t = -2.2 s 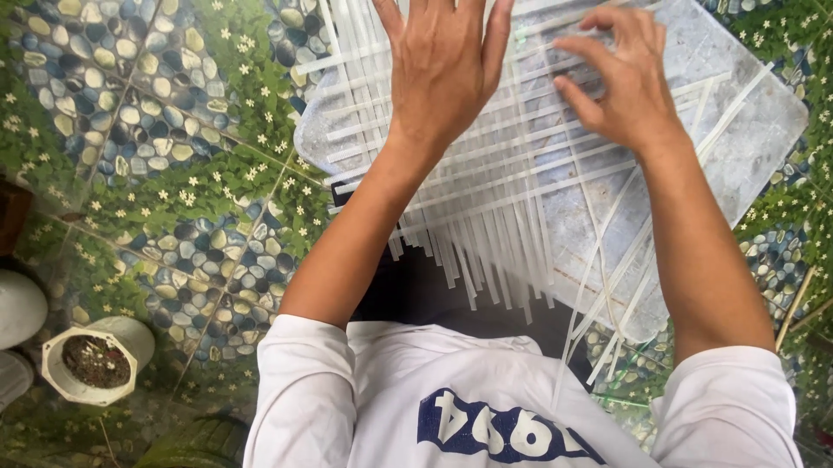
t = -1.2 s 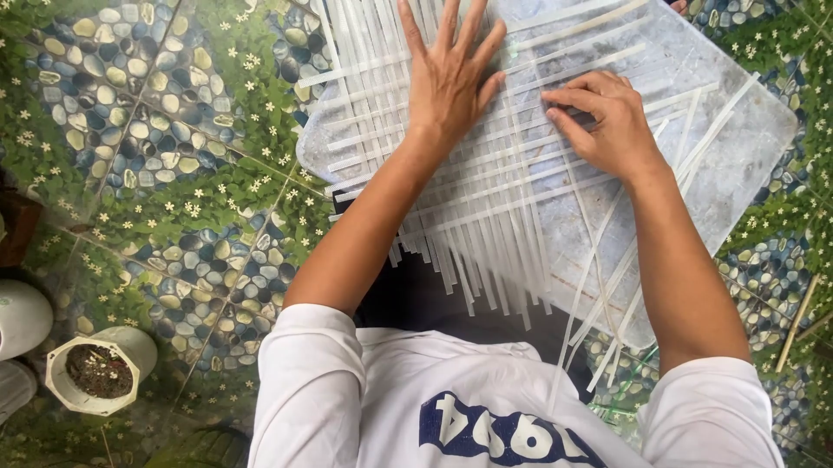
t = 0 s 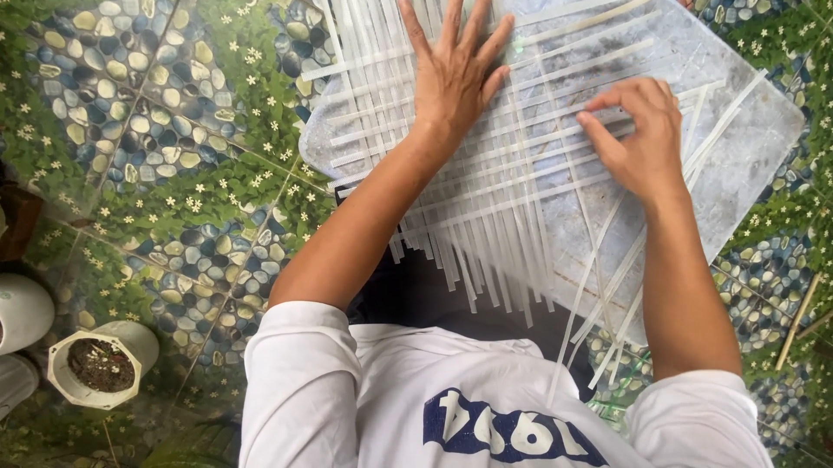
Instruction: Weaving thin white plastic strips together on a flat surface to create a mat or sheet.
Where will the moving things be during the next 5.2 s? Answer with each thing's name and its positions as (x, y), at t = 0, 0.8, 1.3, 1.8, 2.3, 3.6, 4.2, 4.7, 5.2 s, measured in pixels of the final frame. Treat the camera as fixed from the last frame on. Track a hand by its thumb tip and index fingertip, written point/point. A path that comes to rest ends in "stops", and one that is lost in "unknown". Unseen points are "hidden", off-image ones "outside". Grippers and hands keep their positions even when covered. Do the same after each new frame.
thin white plastic strip: (573, 175) (575, 180) (572, 176) (567, 169) (567, 159) (541, 155) (536, 156) stops
right hand: (581, 119)/(590, 113) (583, 229)/(588, 217) (582, 218)/(585, 209) (576, 222)/(584, 211) (575, 201)/(581, 193) (554, 118)/(547, 82) (555, 110)/(546, 77) (568, 128)/(565, 101) (575, 140)/(570, 114)

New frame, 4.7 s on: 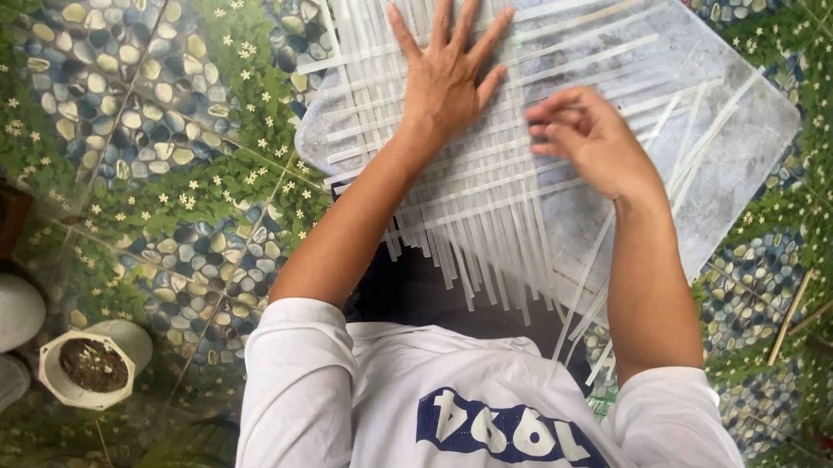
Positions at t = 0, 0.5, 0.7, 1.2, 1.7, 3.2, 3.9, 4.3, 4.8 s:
right hand: (564, 119)/(559, 92) (571, 131)/(565, 105) (602, 159)/(602, 140) (548, 247)/(551, 233) (553, 198)/(552, 169) (554, 105)/(557, 77) (538, 73)/(535, 42) (530, 58)/(526, 26) (534, 22)/(521, 12)

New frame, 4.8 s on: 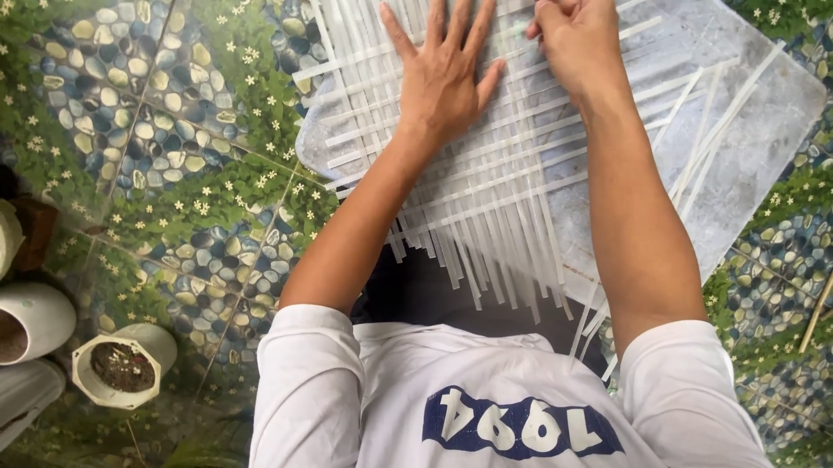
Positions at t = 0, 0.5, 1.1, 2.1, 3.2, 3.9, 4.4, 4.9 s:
right hand: (533, 12)/(519, 1) (532, 32)/(523, 11) (573, 198)/(574, 185) (558, 212)/(553, 207) (550, 206)/(551, 193) (574, 117)/(574, 86) (563, 102)/(566, 74) (567, 101)/(567, 70)

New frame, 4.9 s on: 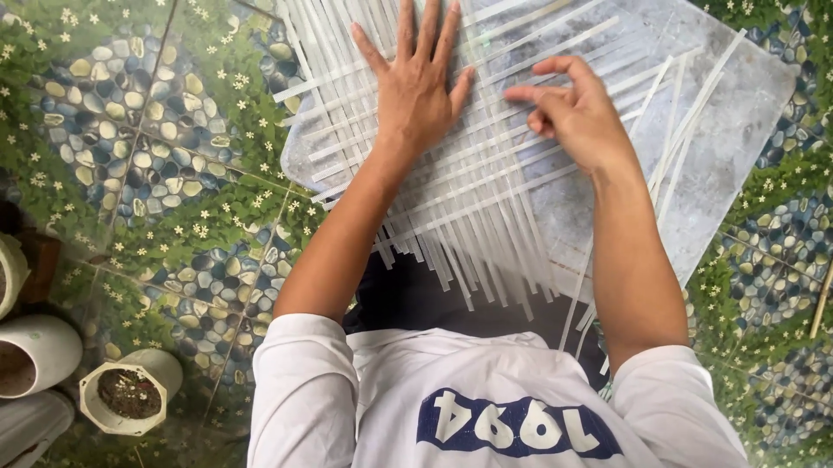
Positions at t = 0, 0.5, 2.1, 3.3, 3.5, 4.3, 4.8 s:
thin white plastic strip: (591, 244) (609, 216) (805, 389) (601, 288) (609, 302) (609, 279) (590, 273)
left hand: (474, 63)/(455, 3) (480, 73)/(454, 10) (515, 209)/(526, 167) (510, 206)/(527, 171) (512, 207)/(527, 171) (512, 207)/(512, 154) (510, 207)/(512, 152)
right hand: (534, 101)/(532, 73) (606, 223)/(613, 208) outside (595, 269)/(577, 268) (605, 282)/(591, 273) (607, 262)/(599, 247) (589, 261)/(585, 253)

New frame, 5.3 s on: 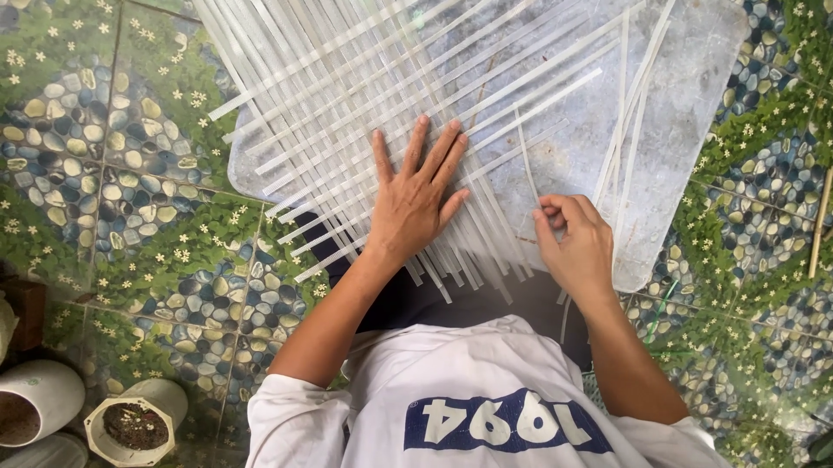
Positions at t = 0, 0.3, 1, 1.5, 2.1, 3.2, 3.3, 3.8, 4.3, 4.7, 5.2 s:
thin white plastic strip: (553, 244) (558, 245) (566, 246) (561, 236) (560, 237) (547, 220) (544, 214) (542, 205) (539, 205) (541, 195) (540, 193)
left hand: (468, 189)/(464, 136) (468, 189)/(464, 135) (468, 190)/(464, 137) (468, 189)/(462, 135) (467, 190)/(461, 136) (453, 150)/(437, 94) (450, 144)/(433, 90) (452, 142)/(455, 94) (451, 145)/(447, 96) stops
right hand: (539, 212)/(542, 205) (547, 217)/(547, 210) (540, 205)/(552, 193) (540, 173)/(536, 167) (537, 175)/(534, 169) (521, 156)/(519, 151) (518, 155)/(515, 148) (517, 152)/(515, 143) (512, 145)/(510, 141) (511, 139)/(513, 135) (512, 128)/(546, 105)

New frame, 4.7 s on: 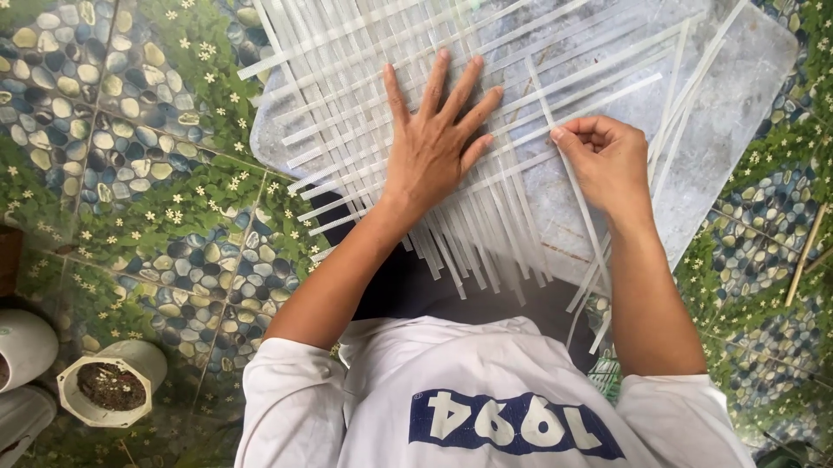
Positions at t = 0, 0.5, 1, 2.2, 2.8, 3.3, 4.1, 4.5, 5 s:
thin white plastic strip: (579, 199) (578, 197) (568, 191) (559, 162) (549, 136) (554, 133) (570, 119) stops
left hand: (498, 136)/(499, 85) (497, 134)/(498, 85) (496, 134)/(498, 86) (485, 129)/(499, 81) (481, 128)/(495, 81) stops
right hand: (557, 137)/(560, 134) (561, 127)/(598, 107) (550, 80)/(563, 78) (526, 43)/(525, 27) (525, 36)/(526, 21) (517, 37)/(517, 31) (515, 36)/(525, 38) (506, 23)/(514, 0) (513, 13)/outside

